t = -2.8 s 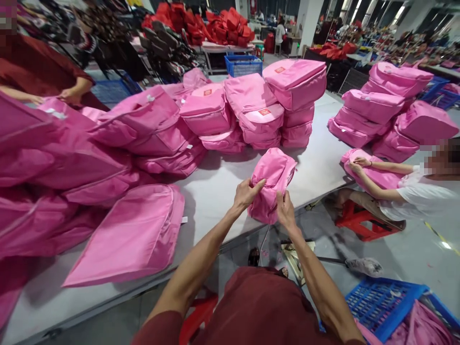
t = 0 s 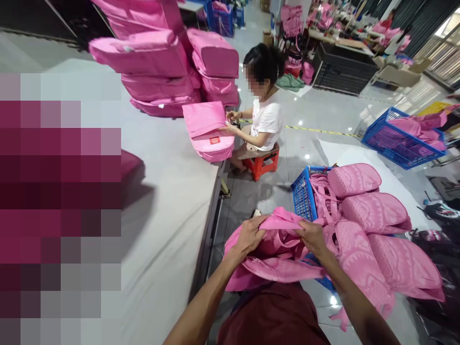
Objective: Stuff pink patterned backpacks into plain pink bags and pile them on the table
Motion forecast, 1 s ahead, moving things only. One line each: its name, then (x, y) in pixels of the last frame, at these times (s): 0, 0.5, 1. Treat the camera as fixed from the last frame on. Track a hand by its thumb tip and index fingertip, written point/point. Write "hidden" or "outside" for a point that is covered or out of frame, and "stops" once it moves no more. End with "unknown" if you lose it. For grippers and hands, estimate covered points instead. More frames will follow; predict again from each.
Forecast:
pink backpack with plain lining: (277, 249) (273, 229) (277, 234)
left hand: (265, 228)/(270, 224) (270, 194)/(255, 207) (273, 204)/(264, 219)

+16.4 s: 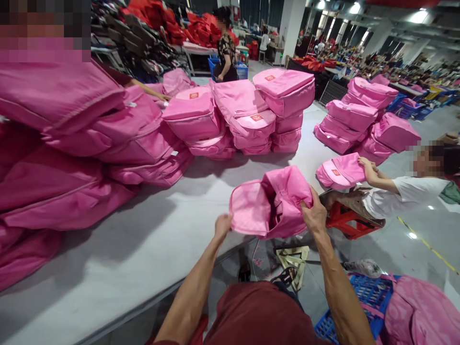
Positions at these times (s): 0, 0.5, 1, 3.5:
pink backpack with plain lining: (273, 203) (271, 226) (313, 254) (348, 261)
left hand: (240, 212)/(242, 220) (264, 238)/(272, 223) unknown
right hand: (301, 201)/(307, 186) (275, 213)/(276, 191) (348, 260)/(343, 249) (394, 268)/(378, 281)

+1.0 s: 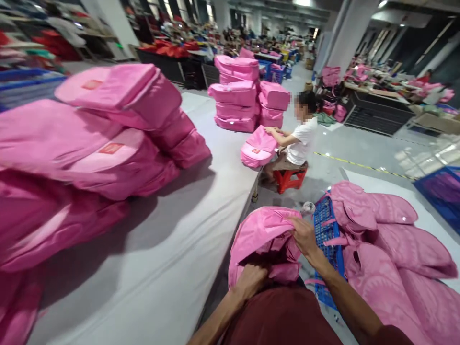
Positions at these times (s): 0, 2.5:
pink backpack with plain lining: (266, 247) (296, 220)
right hand: (290, 226)/(284, 220) (321, 198)/(319, 213)

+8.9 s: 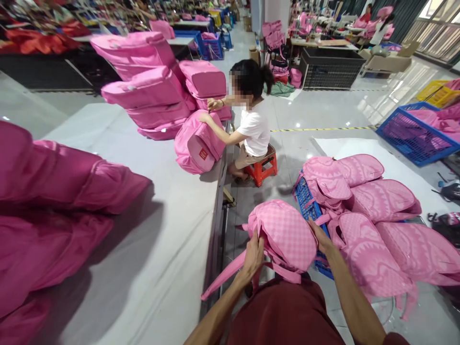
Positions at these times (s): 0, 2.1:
pink backpack with plain lining: (282, 237) outside
left hand: (261, 237)/(263, 232) (253, 289)/(250, 269)
right hand: (307, 217)/(297, 218) outside

